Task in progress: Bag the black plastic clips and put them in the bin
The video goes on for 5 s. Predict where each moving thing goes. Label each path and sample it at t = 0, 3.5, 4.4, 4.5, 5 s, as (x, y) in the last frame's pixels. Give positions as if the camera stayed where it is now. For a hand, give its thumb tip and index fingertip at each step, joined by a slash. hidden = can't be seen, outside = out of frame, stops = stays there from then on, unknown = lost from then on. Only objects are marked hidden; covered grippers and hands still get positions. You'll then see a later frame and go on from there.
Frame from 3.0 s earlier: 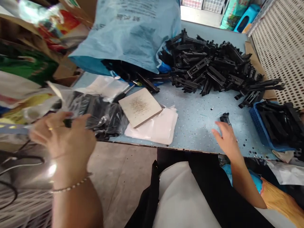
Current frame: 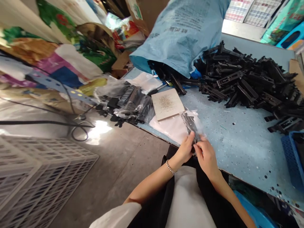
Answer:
bundle of bagged black clips: (126, 103) (127, 100) (130, 106) (131, 106) (133, 105)
left hand: (195, 131)/(200, 132) (120, 86)/(117, 97) (125, 94)/(125, 104) (126, 95)/(125, 103) (129, 95)/(128, 104)
right hand: (195, 145)/(195, 148) (141, 106)/(140, 108) (140, 101)/(136, 103) stops

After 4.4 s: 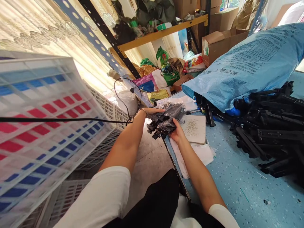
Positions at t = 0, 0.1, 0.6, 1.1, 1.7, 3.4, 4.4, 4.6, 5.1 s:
bundle of bagged black clips: (164, 120) (165, 120) (164, 120) (165, 118) (182, 111) (166, 156) stops
striped plastic bin: (43, 133) (43, 133) (43, 133) (43, 133) (43, 133) (43, 133) (125, 145) (122, 146) (129, 152)
left hand: (166, 111)/(163, 116) (167, 111)/(164, 116) (168, 112)/(165, 117) (166, 112)/(164, 117) (172, 108)/(174, 112) unknown
right hand: (172, 119)/(169, 120) (173, 119)/(169, 120) (174, 118)/(170, 119) (172, 119)/(171, 118) (178, 119)/(180, 116) (144, 156)/(148, 155) (157, 167)/(159, 169) (156, 169)/(159, 172) (161, 183)/(164, 182)

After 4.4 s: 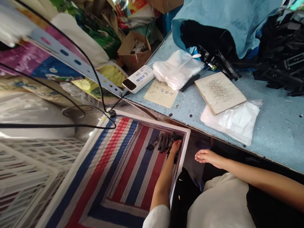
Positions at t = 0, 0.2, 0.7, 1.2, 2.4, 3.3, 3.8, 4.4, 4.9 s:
striped plastic bin: (128, 171) (141, 185) (246, 184) hidden hidden hidden hidden hidden hidden
pair of black plastic clips: hidden hidden hidden hidden outside (290, 148) outside (301, 123) (279, 127)
left hand: (182, 142)/(181, 139) (190, 142)/(184, 133) unknown
right hand: (194, 157)/(195, 157) (203, 159)/(202, 159) (241, 164)/(227, 161) outside outside (299, 110)/(288, 107) outside outside/(303, 145) (297, 119)/(294, 120)

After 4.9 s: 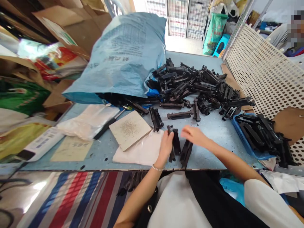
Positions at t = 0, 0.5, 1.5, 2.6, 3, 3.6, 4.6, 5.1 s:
pair of black plastic clips: (173, 142) (174, 141) (174, 137) (171, 136) (164, 137) hidden (166, 141) (177, 145)
left hand: (175, 131)/(174, 134) (182, 127)/(185, 124) (177, 134)/(171, 125) (175, 131)/(171, 123) (169, 133)/(167, 131) (168, 124)/(166, 120) (170, 137)/(167, 129) (171, 141)/(174, 135)
right hand: (182, 133)/(183, 133) (195, 127)/(192, 135) (178, 152)/(181, 154) (178, 137)/(181, 140) (177, 134)/(178, 135) (178, 129)/(178, 124) (183, 155)/(183, 155) (185, 161)/(185, 144)

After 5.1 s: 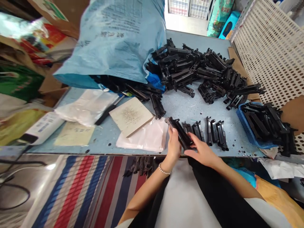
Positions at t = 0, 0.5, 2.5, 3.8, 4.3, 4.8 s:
pair of black plastic clips: (181, 133) (171, 125) (140, 166) hidden hidden hidden
pair of black plastic clips: (188, 132) (188, 132) (181, 135) (156, 143) (142, 157) hidden
pair of black plastic clips: (198, 131) (198, 131) (198, 131) (198, 131) (198, 131) (179, 144)
small clear plastic bag: (150, 135) (152, 135) (136, 163) hidden hidden hidden
small clear plastic bag: hidden hidden (152, 136) (154, 131) (149, 146) hidden
left hand: (174, 129)/(177, 123) (155, 132)/(152, 134) (148, 165)/(145, 169) (145, 140)/(152, 129) (147, 169)/(157, 158) unknown
right hand: (188, 148)/(188, 132) (175, 137)/(173, 137) (184, 144)/(184, 130) (168, 140)/(163, 146) (162, 163)/(158, 154) (185, 144)/(177, 136)

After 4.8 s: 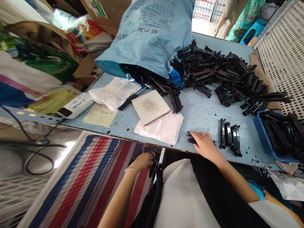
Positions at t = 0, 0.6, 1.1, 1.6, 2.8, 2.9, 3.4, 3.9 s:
pair of black plastic clips: (195, 139) (200, 128) (179, 111) (182, 111) (168, 127) (167, 130) (152, 161) hidden
pair of black plastic clips: (226, 134) (226, 134) (226, 134) (226, 134) (226, 134) (226, 134) (224, 128) (207, 128)
small clear plastic bag: (164, 129) (168, 127) (166, 130) (166, 128) (168, 124) (167, 126) (150, 155) hidden
right hand: (198, 142)/(190, 133) (201, 137)/(201, 135) (180, 121)/(178, 122) (182, 121)/(180, 121) (172, 137)/(172, 139) (171, 141)/(171, 142) (219, 134)/(220, 125) (208, 134)/(205, 128)

